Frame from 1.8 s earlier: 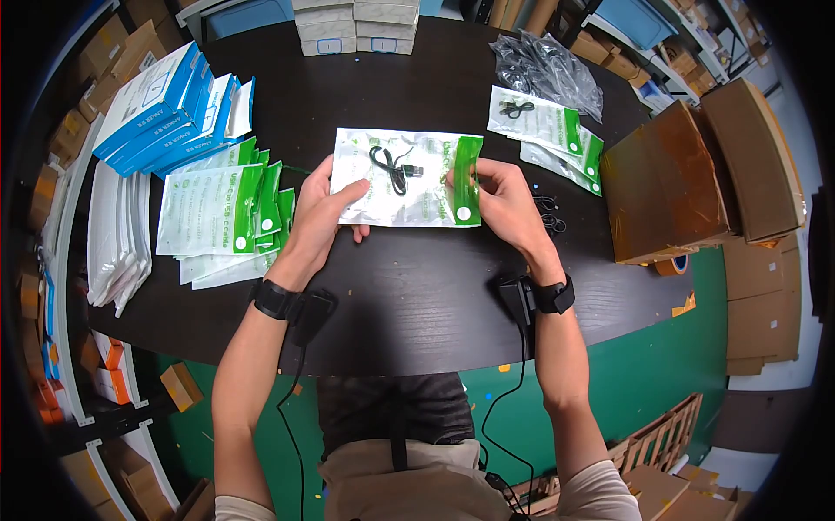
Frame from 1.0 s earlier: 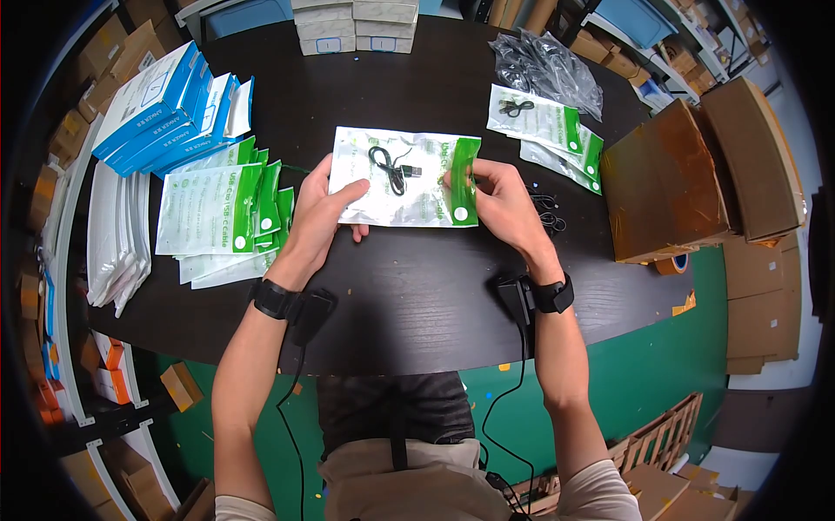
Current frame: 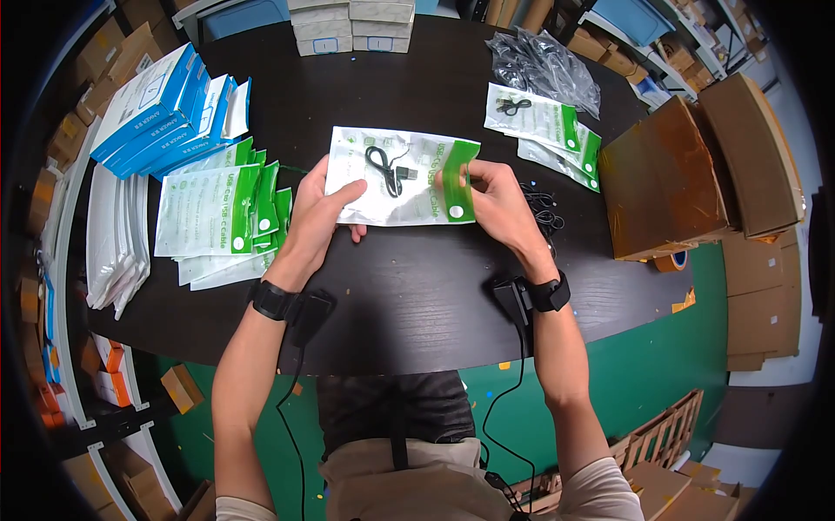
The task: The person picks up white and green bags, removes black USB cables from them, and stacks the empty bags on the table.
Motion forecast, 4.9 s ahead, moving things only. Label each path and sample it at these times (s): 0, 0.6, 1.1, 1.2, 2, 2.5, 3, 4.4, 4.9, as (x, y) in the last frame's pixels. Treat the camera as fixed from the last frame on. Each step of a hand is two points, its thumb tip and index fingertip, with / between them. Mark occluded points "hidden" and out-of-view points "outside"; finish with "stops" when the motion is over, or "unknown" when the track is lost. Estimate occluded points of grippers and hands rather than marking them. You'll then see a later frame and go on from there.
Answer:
white and green plastic bag: (401, 178) (404, 180) (412, 185) (411, 189) (421, 184) (428, 182) (306, 199) (192, 208) (192, 208)
coiled black USB cable: (388, 171) (389, 176) (398, 178) (399, 185) (534, 171) (500, 176) (455, 183) stops
white and green plastic bag with black cable: (531, 117) (531, 117) (531, 117) (531, 117) (531, 117) (531, 117) (531, 117) (413, 167) (409, 213)
right hand: (445, 183)/(443, 187) (433, 190)/(431, 186) (423, 205)/(419, 179) (422, 207)/(417, 181) (554, 196)/(552, 183) (520, 183)/(516, 154) (546, 161)/(539, 140) (466, 189)/(459, 177) (439, 254)/(427, 241)

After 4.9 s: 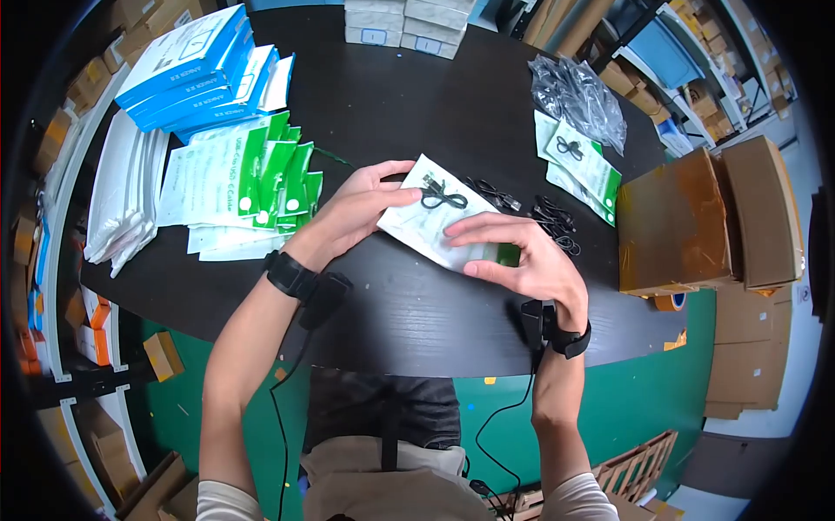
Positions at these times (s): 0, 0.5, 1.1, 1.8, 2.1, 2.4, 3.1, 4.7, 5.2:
white and green plastic bag with black cable: (446, 219) (461, 197) (450, 194) (457, 198) (456, 198) (453, 195) stops
left hand: (419, 184)/(424, 175) (414, 178)/(417, 157) (402, 163)/(406, 150) (409, 170)/(411, 157) (407, 170)/(410, 157) stops
right hand: (472, 263)/(462, 249) (535, 169)/(526, 160) (516, 183)/(508, 166) (525, 179)/(520, 163) (524, 179)/(519, 163) (520, 182)/(514, 165) (504, 199)/(500, 178) (515, 185)/(512, 163) (514, 185)/(512, 165)

